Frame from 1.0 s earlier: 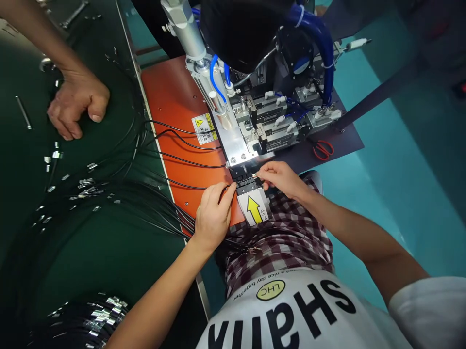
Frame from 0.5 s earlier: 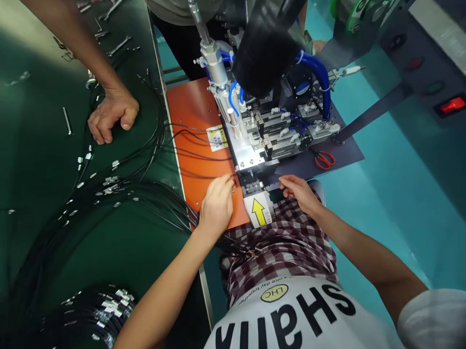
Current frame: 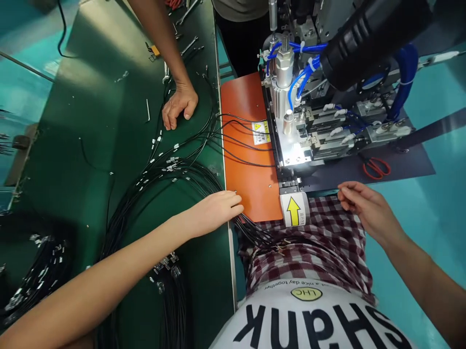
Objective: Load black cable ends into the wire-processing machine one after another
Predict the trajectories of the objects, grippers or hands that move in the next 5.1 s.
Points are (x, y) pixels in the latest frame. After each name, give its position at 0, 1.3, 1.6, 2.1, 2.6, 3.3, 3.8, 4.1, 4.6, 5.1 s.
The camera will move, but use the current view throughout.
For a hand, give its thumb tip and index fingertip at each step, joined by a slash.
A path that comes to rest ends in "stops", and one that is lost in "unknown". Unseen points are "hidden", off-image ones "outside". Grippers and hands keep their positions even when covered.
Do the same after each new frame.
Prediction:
thin black cable: (232, 206) (247, 178) (249, 180) (249, 181) (250, 179) (250, 176) (249, 178) stops
left hand: (236, 210)/(239, 217) (297, 195)/(302, 198) (302, 197)/(301, 200) (300, 194)/(299, 195) (302, 192)/(299, 191) (302, 186)/(300, 187) (302, 187)/(299, 186) (301, 187)/(299, 187) (301, 191)/(297, 191) (299, 184)/(296, 187)
right hand: (347, 189)/(341, 190) (305, 196)/(303, 189) (308, 193)/(309, 195) (305, 192)/(306, 194) (306, 189)/(307, 191) (306, 189)/(307, 193) (300, 192)/(301, 195) stops

